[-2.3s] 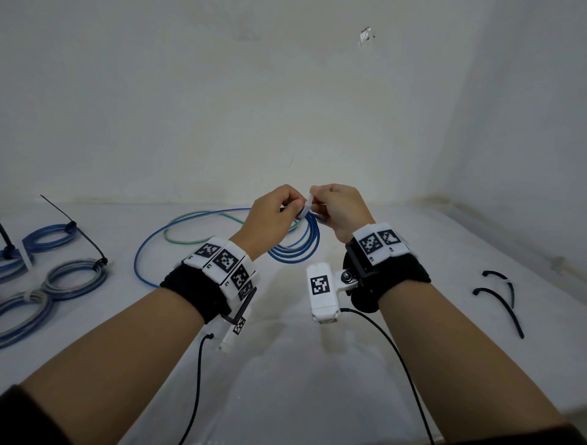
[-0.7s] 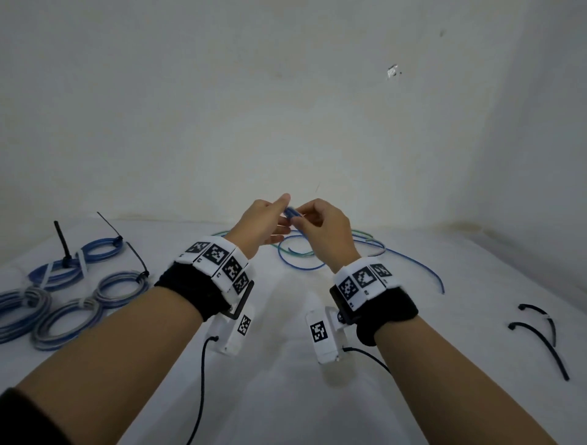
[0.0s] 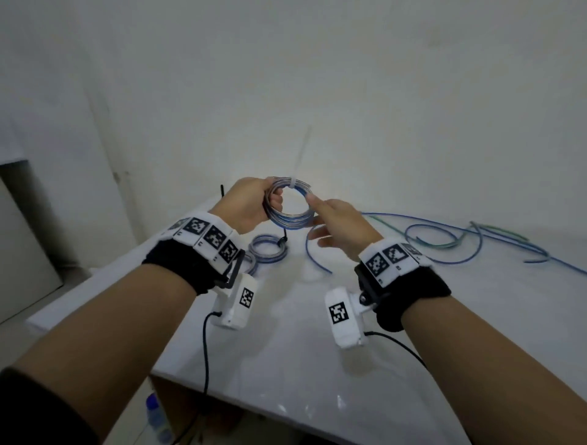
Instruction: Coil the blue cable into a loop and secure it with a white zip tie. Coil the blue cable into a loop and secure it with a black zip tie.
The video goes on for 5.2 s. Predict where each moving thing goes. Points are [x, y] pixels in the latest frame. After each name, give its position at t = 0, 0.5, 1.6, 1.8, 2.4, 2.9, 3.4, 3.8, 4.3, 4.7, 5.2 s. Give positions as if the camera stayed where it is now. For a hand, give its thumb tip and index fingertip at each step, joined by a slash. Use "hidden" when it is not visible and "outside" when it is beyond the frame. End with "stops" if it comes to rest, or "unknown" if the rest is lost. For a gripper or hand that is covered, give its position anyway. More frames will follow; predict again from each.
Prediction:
blue and grey coiled cable: [290, 204] [232, 254] [232, 262] stops
white zip tie: [294, 178] [236, 231] [241, 234] stops
blue cable: [445, 242] [445, 242] [445, 242] [439, 240] [463, 179] [474, 170] [487, 162] [524, 144] [490, 184] [470, 201] [477, 212]
left hand: [272, 181]/[284, 186] [219, 243]/[215, 246] [407, 220]/[407, 221] [420, 223]/[422, 223] [414, 197]/[421, 204] [443, 198]/[448, 213] [468, 163]/[473, 186] [472, 218]/[487, 223] [476, 153]/[498, 146] [470, 150]/[486, 154] [471, 213]/[462, 222]
right hand: [306, 198]/[308, 215] [238, 245]/[246, 247] [447, 263]/[445, 255] [448, 267]/[444, 264] [498, 185]/[494, 183] [515, 161]/[504, 160] [513, 168]/[501, 165] [556, 149]/[532, 148] [492, 213]/[494, 211] [462, 243]/[469, 231] [480, 232]/[480, 232]

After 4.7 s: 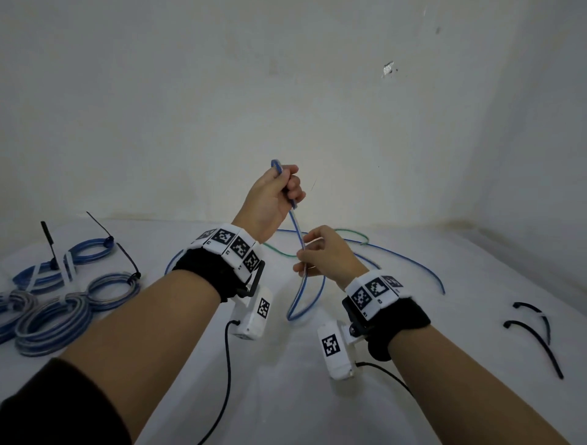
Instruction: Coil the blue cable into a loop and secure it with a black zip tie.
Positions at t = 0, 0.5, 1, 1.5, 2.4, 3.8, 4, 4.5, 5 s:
blue cable: [294, 216] [304, 224] [298, 226] [316, 222] [293, 196] [312, 204] [306, 217] [310, 227] [306, 229]
left hand: [286, 170]/[296, 173] [302, 225]/[297, 234] [288, 221]/[281, 238] [307, 222]/[312, 242] [273, 178]/[287, 182] [316, 216]/[314, 224] [306, 224]/[308, 234] [312, 222]/[321, 235] [310, 211]/[324, 228]
right hand: [298, 253]/[303, 241] [309, 241]/[308, 241] [334, 220]/[337, 213] [348, 234]/[342, 180] [311, 259]/[311, 248] [320, 243]/[318, 242] [328, 230]/[317, 228] [334, 219]/[339, 205] [328, 213]/[326, 216]

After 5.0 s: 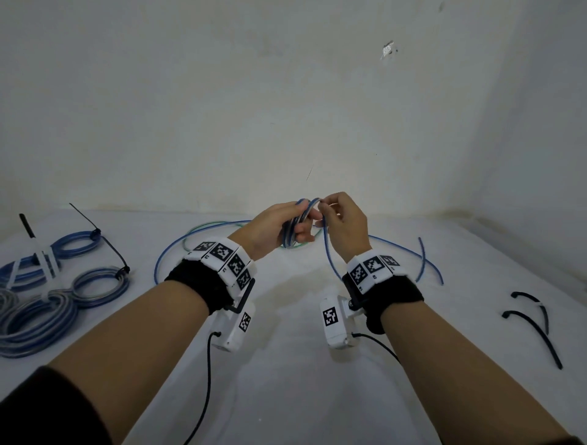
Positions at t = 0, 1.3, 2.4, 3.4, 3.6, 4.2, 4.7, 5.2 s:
blue cable: [303, 220] [283, 197] [293, 200] [303, 206] [308, 217] [316, 235] [317, 235] [305, 215]
left hand: [306, 201]/[321, 219] [292, 195]/[300, 199] [277, 177]/[287, 185] [283, 178]/[295, 197] [297, 186]/[301, 206] [299, 186]/[323, 223] [303, 205]/[316, 214] [290, 200]/[299, 201]
right hand: [325, 203]/[323, 206] [308, 239]/[295, 232] [322, 243]/[306, 234] [312, 216]/[317, 220] [326, 196]/[329, 173] [325, 205]/[318, 205] [315, 213]/[321, 211] [304, 244]/[309, 242]

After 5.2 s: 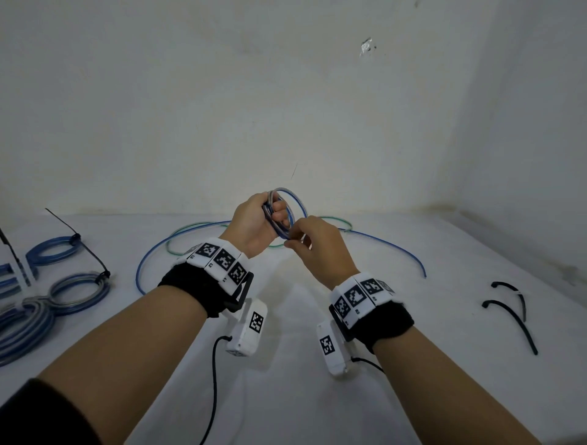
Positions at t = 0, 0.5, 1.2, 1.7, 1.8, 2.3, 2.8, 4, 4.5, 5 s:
blue cable: [285, 213] [287, 209] [328, 230] [411, 245] [433, 248] [502, 263] [501, 267] [390, 228] [319, 224] [284, 239]
black zip tie: [516, 319] [516, 319] [516, 319] [516, 319] [516, 319] [516, 319] [516, 319] [453, 229] [339, 198] [298, 193]
left hand: [270, 198]/[278, 200] [281, 196]/[297, 200] [319, 200]/[326, 214] [405, 206]/[415, 230] [429, 213]/[440, 233] [493, 231]/[512, 247] [491, 240]/[506, 252] [376, 206]/[389, 215] [306, 202]/[318, 212] [275, 216]/[283, 228]
right hand: [286, 242]/[290, 240] [283, 232]/[297, 233] [334, 202]/[332, 198] [419, 215]/[425, 217] [442, 220]/[447, 219] [516, 241]/[523, 240] [522, 240]/[520, 247] [428, 233]/[423, 227] [332, 221]/[327, 225] [288, 218]/[288, 215]

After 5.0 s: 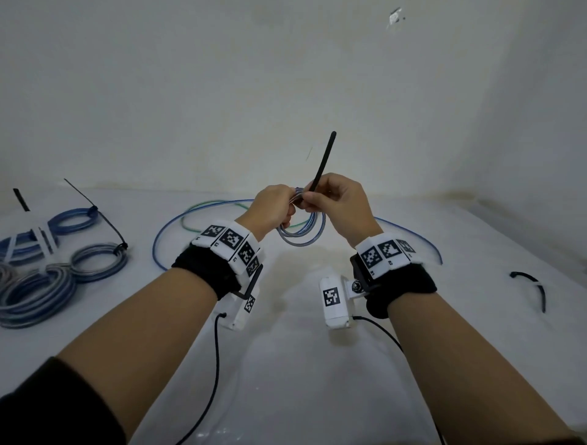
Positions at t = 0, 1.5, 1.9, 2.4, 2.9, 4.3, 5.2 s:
blue cable: [302, 217] [278, 190] [275, 188] [277, 192] [276, 194] [290, 211] [296, 203]
black zip tie: [321, 169] [292, 175] [281, 177] [280, 175] [279, 175] [303, 192] [309, 169]
left hand: [293, 193]/[301, 206] [270, 169]/[280, 169] [268, 168]/[279, 166] [271, 168]/[281, 165] [271, 168]/[277, 164] [291, 189]/[298, 190] [299, 164]/[303, 168]
right hand: [306, 196]/[307, 193] [293, 173]/[292, 170] [285, 176]/[280, 189] [286, 178]/[283, 191] [285, 176]/[280, 183] [311, 178]/[311, 181] [312, 151]/[310, 161]

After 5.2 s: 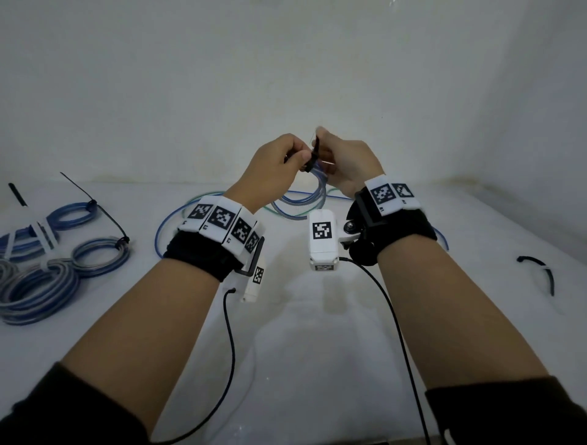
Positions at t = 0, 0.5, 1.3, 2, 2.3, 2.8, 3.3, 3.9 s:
blue cable: [301, 191] [300, 191] [261, 159] [159, 148] [95, 165] [47, 171] [33, 181] [107, 207]
black zip tie: [315, 154] [312, 151] [262, 129] [169, 104] [115, 130] [74, 144] [64, 156] [129, 179]
small blue-grey coil with black tie: [99, 256] [99, 256] [99, 256] [99, 256] [99, 256] [102, 256] [89, 244] [89, 244]
left hand: [304, 150]/[308, 154] [300, 155]/[305, 158] [247, 137]/[262, 128] [137, 138]/[139, 140] [77, 162]/[77, 176] [27, 168]/[21, 178] [13, 173]/[6, 184] [22, 166]/[21, 177]
right hand: [317, 136]/[314, 147] [313, 152]/[314, 154] [272, 136]/[269, 151] [177, 136]/[171, 137] [121, 161]/[112, 159] [105, 254]/[111, 249] [106, 201]/[105, 207] [125, 204]/[128, 208]

